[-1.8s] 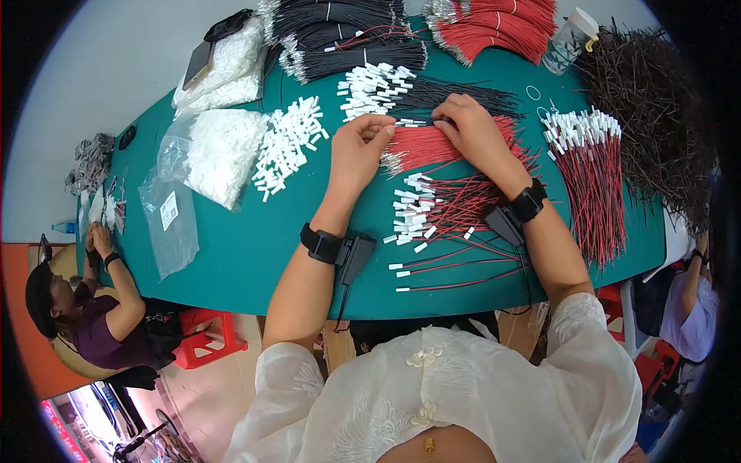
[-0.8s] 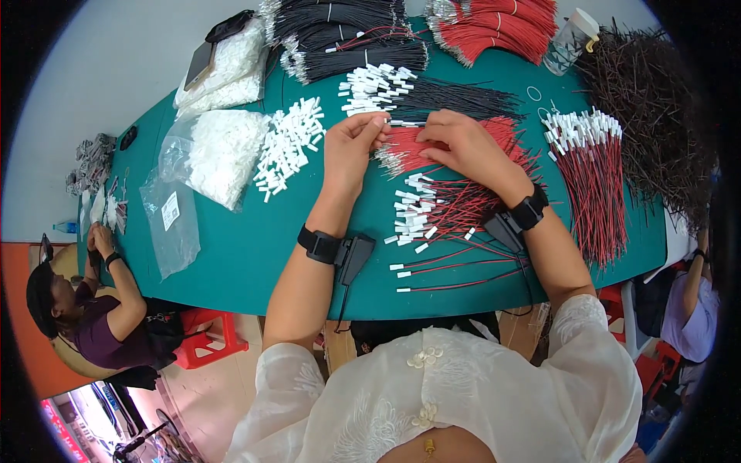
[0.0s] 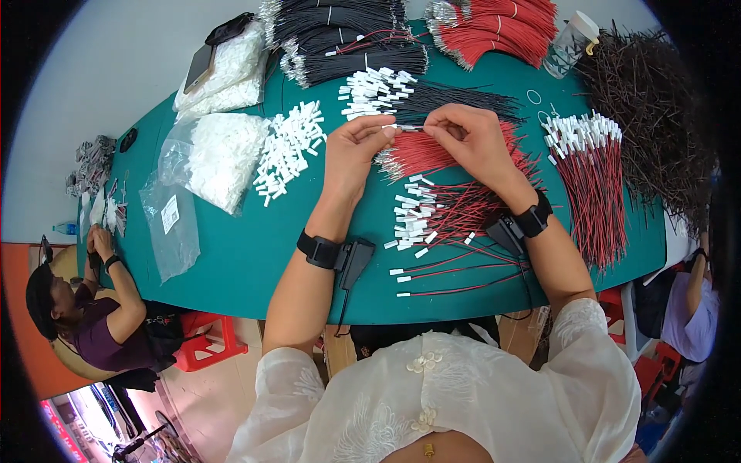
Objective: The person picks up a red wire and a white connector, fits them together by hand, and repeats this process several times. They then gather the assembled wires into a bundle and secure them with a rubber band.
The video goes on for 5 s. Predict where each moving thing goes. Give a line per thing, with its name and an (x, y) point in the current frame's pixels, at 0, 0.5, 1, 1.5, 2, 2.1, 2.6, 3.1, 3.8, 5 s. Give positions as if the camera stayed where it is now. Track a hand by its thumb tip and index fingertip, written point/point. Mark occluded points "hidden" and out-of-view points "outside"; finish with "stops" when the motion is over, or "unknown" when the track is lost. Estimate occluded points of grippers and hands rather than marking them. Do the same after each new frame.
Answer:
black wire with white connector: (403, 127) (405, 129) (407, 131) (409, 133) (410, 137) (411, 137) (422, 164) hidden hidden hidden
red wire: (446, 131) (446, 130) (446, 132) (447, 134) (446, 140) (447, 140) (452, 166) hidden hidden hidden
right hand: (431, 130)/(433, 126) (431, 128)/(432, 123) (431, 130)/(431, 123) (431, 131)/(434, 126) (424, 137)/(427, 132) (424, 136)/(427, 132) (440, 170)/(444, 164) (435, 133)/(437, 127) (431, 129)/(434, 124) (428, 144)/(428, 137)

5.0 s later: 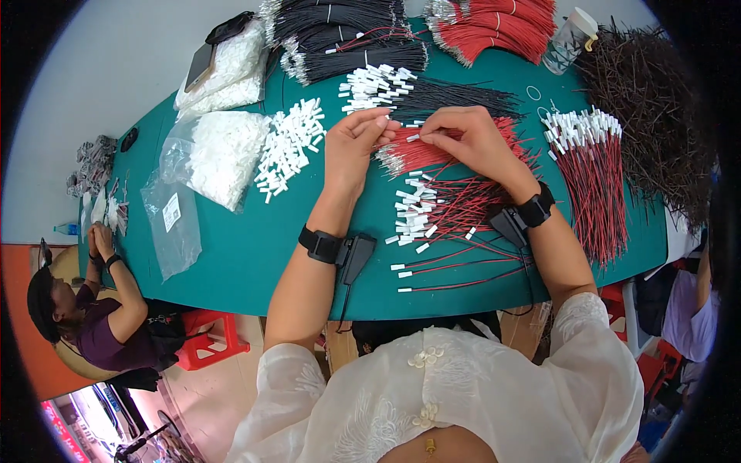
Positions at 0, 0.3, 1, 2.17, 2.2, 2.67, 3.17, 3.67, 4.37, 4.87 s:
left hand: (383, 117)/(389, 110) (388, 119)/(393, 114) (396, 125)/(400, 120) stops
right hand: (428, 140)/(428, 133) (434, 125)/(433, 119) (433, 129)/(430, 120) (433, 122)/(434, 117) (434, 121)/(435, 116) (433, 121)/(436, 118) (432, 121)/(436, 118) (432, 121)/(436, 118) (429, 127)/(431, 121) (425, 130)/(428, 124)

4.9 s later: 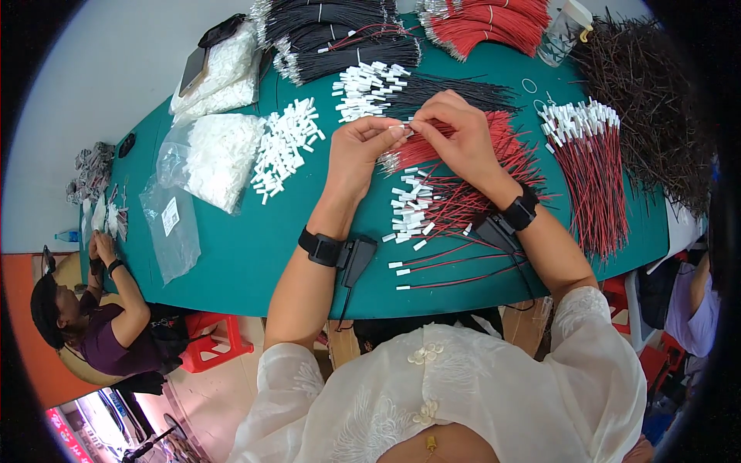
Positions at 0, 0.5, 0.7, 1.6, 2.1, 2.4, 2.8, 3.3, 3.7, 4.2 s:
black wire with white connector: (405, 126) (406, 124) (427, 175) hidden hidden hidden hidden hidden hidden hidden
red wire: (442, 128) (443, 127) (457, 173) hidden hidden hidden hidden hidden hidden hidden
black wire with white connector: (409, 134) (409, 134) (409, 134) (407, 138) (392, 118) (393, 119) (391, 119) (396, 121) stops
red wire: hidden hidden hidden hidden (438, 144) (437, 143) (440, 125) (445, 116) stops
left hand: (398, 129)/(399, 124) (399, 127)/(401, 125) (400, 132)/(399, 132) (404, 144)/(401, 134) (384, 118)/(388, 116) (381, 119)/(386, 112) (381, 120)/(384, 110) (389, 124)/(389, 113) stops
right hand: (419, 127)/(422, 121) (418, 131)/(422, 127) (434, 163)/(440, 160) (423, 139)/(426, 132) (420, 148)/(422, 141) (417, 146)/(419, 140) (420, 132)/(417, 125) (428, 116)/(425, 108) (426, 118)/(427, 111) (427, 118)/(430, 113)

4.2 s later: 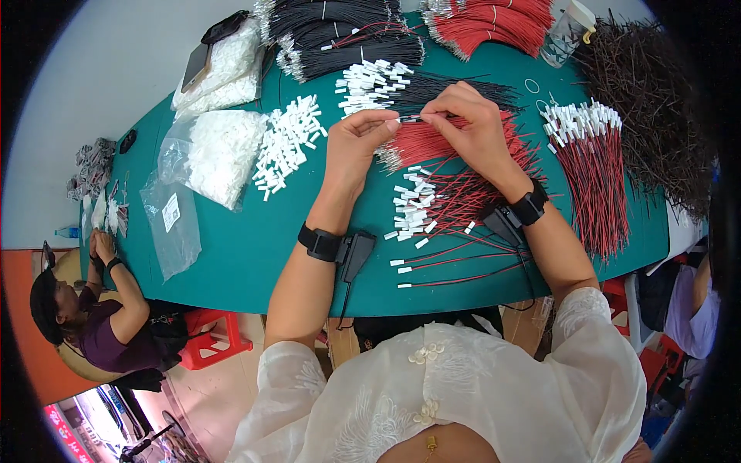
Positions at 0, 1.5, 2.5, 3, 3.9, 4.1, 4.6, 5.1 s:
black wire with white connector: (401, 120) (402, 122) (405, 126) (406, 128) (408, 131) (407, 123) (404, 132) (421, 172)
red wire: (447, 118) (447, 121) (447, 122) (446, 123) (443, 134) (442, 127) (452, 128) (467, 166)
right hand: (431, 117)/(434, 112) (430, 119)/(432, 114) (429, 123)/(428, 116) (428, 124)/(427, 117) (423, 130)/(421, 123) (421, 125)/(418, 119) (436, 128)/(434, 121) (452, 170)/(449, 161)

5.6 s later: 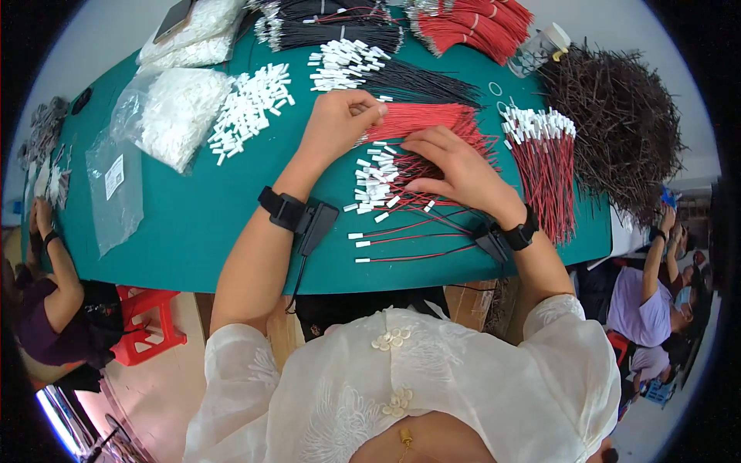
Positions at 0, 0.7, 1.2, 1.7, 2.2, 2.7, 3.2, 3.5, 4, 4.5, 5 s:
small bundle of red and black wires with connectors: (424, 179) (420, 183) (420, 184) (421, 194) (428, 201) (438, 160) (434, 163) (445, 142) (415, 136) (409, 136) (403, 133)
left hand: (381, 108)/(380, 112) (380, 109)/(377, 112) (380, 108)/(376, 112) (376, 105)/(374, 106) (379, 101)/(378, 101) (381, 82)/(403, 98) (402, 95)/(425, 106) (378, 87)/(403, 90) (434, 141)/(435, 139) (427, 149)/(425, 159) (419, 132)/(424, 146)
right hand: (414, 185)/(411, 147) (434, 249)/(412, 165) (430, 247)/(415, 165) (439, 222)/(422, 166) (443, 212)/(443, 195) (439, 181)/(440, 164) (398, 170)/(401, 141) (395, 147)/(400, 122) (397, 90)/(394, 85) (450, 35)/(406, 41) (468, 18)/(430, 15)

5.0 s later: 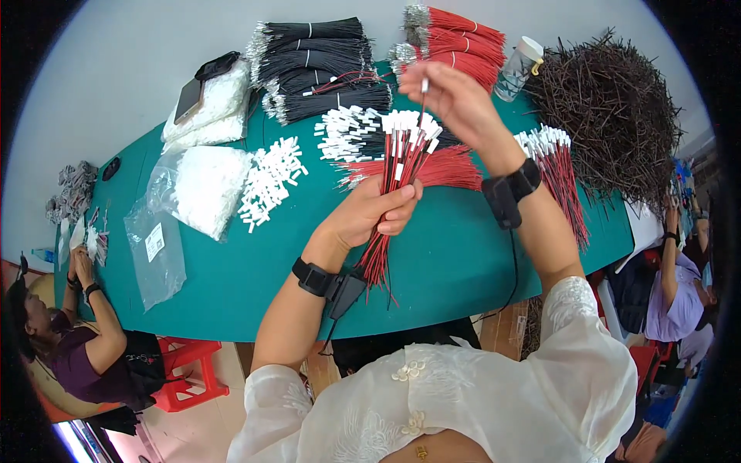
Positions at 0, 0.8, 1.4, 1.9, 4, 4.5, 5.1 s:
small bundle of red and black wires with connectors: (391, 192) (381, 200) (379, 194) hidden (368, 182) stops
thick bundle of red and black wires with connectors: (558, 177) (558, 177) (558, 177) (554, 185) (584, 140) (579, 137) (527, 120)
left hand: (412, 185)/(420, 195) (408, 181)/(408, 177) (393, 164)/(400, 172) unknown
right hand: (436, 67)/(404, 72) (401, 173)/(402, 159) (399, 134)/(389, 105) (545, 181)/(566, 171) (569, 127)/(567, 124) (568, 121)/(560, 114) (500, 116)/(508, 117)

